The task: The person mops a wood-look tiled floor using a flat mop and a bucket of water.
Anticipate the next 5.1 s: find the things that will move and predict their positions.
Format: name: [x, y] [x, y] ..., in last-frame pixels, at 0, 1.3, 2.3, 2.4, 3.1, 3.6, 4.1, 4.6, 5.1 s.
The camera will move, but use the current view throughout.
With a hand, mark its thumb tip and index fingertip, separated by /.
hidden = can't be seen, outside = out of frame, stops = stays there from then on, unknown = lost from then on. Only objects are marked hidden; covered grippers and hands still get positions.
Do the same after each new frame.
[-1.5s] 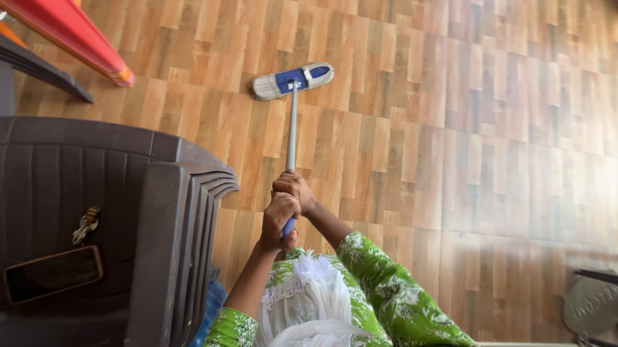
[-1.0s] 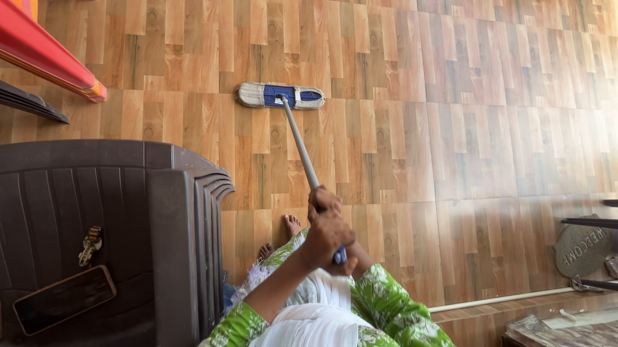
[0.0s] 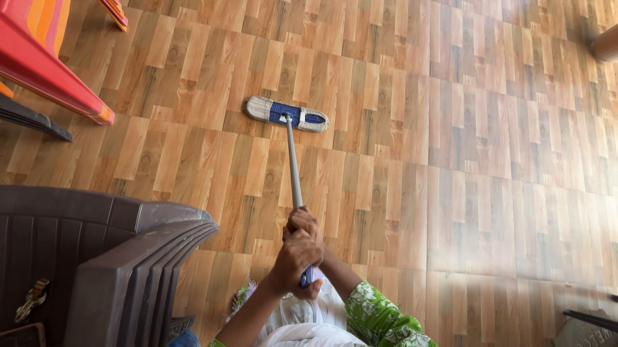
flat mop with blue and white head and grey handle: [294, 164] [299, 196] [344, 256] [349, 258] [371, 268] [397, 254] [394, 274] [390, 244] [370, 275]
left hand: [320, 278]/[309, 266] [309, 328]/[301, 313] outside outside outside outside outside outside outside
right hand: [285, 227]/[294, 228] [277, 254]/[288, 264] [286, 301]/[293, 312] [293, 308]/[300, 320] [317, 308]/[324, 319] [340, 295]/[347, 306] [350, 317]/[358, 326] [336, 295]/[341, 302] [324, 328]/[328, 338]

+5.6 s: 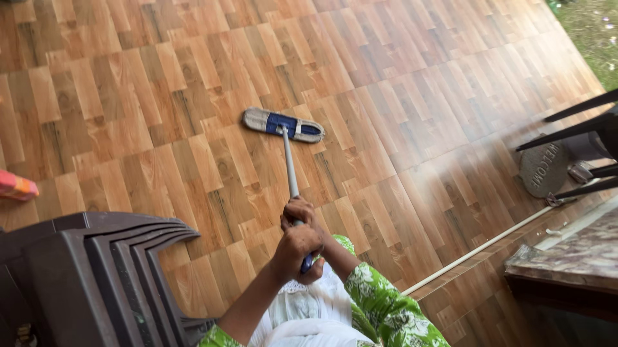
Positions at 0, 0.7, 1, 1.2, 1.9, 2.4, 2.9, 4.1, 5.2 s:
flat mop with blue and white head and grey handle: [290, 166] [301, 207] [319, 229] [328, 248] [320, 203] [322, 217] [327, 207] [307, 194] [313, 168]
left hand: [317, 261]/[309, 255] [324, 318]/[329, 295] [363, 333]/[355, 308] outside/[368, 342] [343, 323]/[343, 292] outside [335, 321]/[334, 302] [335, 315]/[331, 300] [337, 276]/[333, 266]
right hand: [283, 218]/[293, 220] [297, 242]/[305, 242] [315, 262]/[320, 253] [330, 283]/[336, 274] [305, 262]/[312, 258] [308, 285]/[315, 287] [300, 259]/[309, 260] [297, 248]/[307, 251] [307, 225]/[314, 225]

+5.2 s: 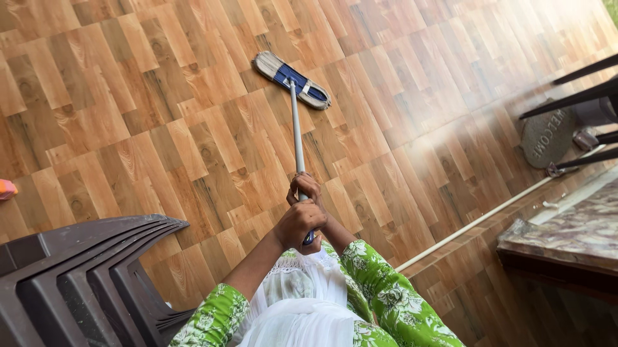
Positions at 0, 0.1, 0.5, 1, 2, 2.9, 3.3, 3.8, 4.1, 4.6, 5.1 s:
flat mop with blue and white head and grey handle: [296, 129] [296, 136] [234, 177] [228, 141] [250, 139] [264, 156] [259, 144] [246, 156] [269, 165] [259, 132] [188, 132]
left hand: [316, 237]/[313, 228] [313, 239]/[311, 231] [283, 284]/[274, 277] [257, 253]/[254, 242] [277, 231]/[276, 220] [289, 245]/[285, 241] [283, 247]/[283, 238] [247, 261]/[257, 240] [285, 293]/[281, 278] [287, 240]/[282, 230] [285, 218]/[273, 210]
right hand: [291, 189]/[298, 189] [288, 190]/[295, 190] [244, 224]/[253, 226] [235, 209]/[239, 207] [255, 198]/[261, 196] [265, 204]/[274, 204] [264, 200]/[270, 202] [241, 211]/[249, 209] [264, 231]/[272, 234] [259, 201]/[265, 200] [221, 191]/[235, 190]

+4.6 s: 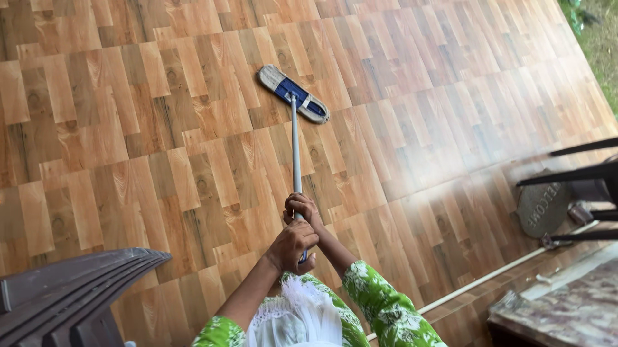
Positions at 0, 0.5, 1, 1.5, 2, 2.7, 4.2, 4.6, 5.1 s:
flat mop with blue and white head and grey handle: [295, 147] [229, 139] [276, 153] [255, 323] outside outside outside outside outside
left hand: [312, 258]/[308, 247] [315, 235]/[303, 226] [364, 234]/[357, 228] outside outside outside outside outside outside
right hand: [285, 214]/[292, 214] [251, 200]/[264, 200] [300, 199]/[311, 196] [298, 319]/[311, 314] outside outside outside outside outside

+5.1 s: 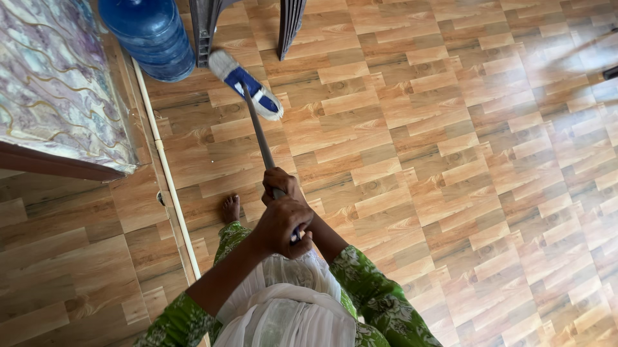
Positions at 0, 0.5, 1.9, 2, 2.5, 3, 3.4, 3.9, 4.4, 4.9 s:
flat mop with blue and white head and grey handle: [259, 132] [256, 144] [227, 174] [223, 173] [215, 197] [224, 193] [230, 190] [224, 192] [209, 152] [205, 136]
left hand: [307, 236]/[295, 231] [327, 251]/[306, 243] [295, 293]/[284, 264] [279, 282]/[268, 258] [289, 312]/[276, 287] [296, 312]/[285, 285] [295, 301]/[282, 277] [315, 305]/[309, 285] [278, 264]/[269, 245] [272, 250]/[262, 231]
right hand: [269, 191]/[274, 191] [274, 201]/[281, 199] [254, 234]/[262, 226] [243, 231]/[251, 222] [242, 263]/[252, 253] [253, 255]/[259, 250] [257, 246]/[261, 243] [267, 258]/[272, 251] [247, 229]/[252, 222] [240, 213]/[244, 208]

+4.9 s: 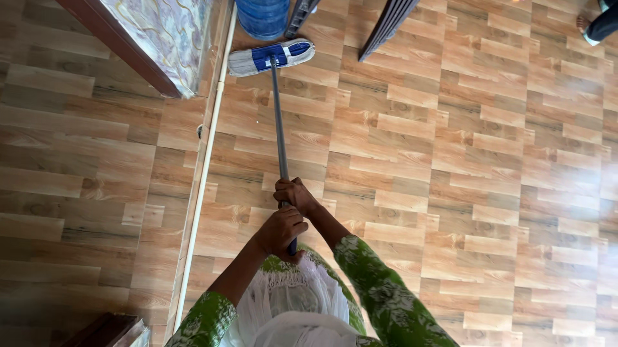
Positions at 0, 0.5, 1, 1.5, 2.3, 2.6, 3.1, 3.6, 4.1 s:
flat mop with blue and white head and grey handle: [279, 121] [291, 106] [324, 76] [327, 80] [319, 121] [323, 154] [329, 196] [319, 168] [338, 143]
left hand: [304, 254]/[300, 232] [343, 228]/[334, 209] [401, 164]/[383, 153] [401, 169]/[387, 156] [388, 211]/[385, 190] [397, 239]/[384, 225] [418, 295]/[402, 279] [400, 242]/[379, 228] [428, 221]/[400, 200]
right hand: [279, 205]/[285, 202] [299, 179]/[306, 177] [338, 135]/[347, 131] [339, 138]/[351, 138] [334, 176]/[345, 172] [340, 202]/[351, 198] [353, 251]/[363, 245] [333, 212]/[338, 204] [334, 191]/[331, 183]

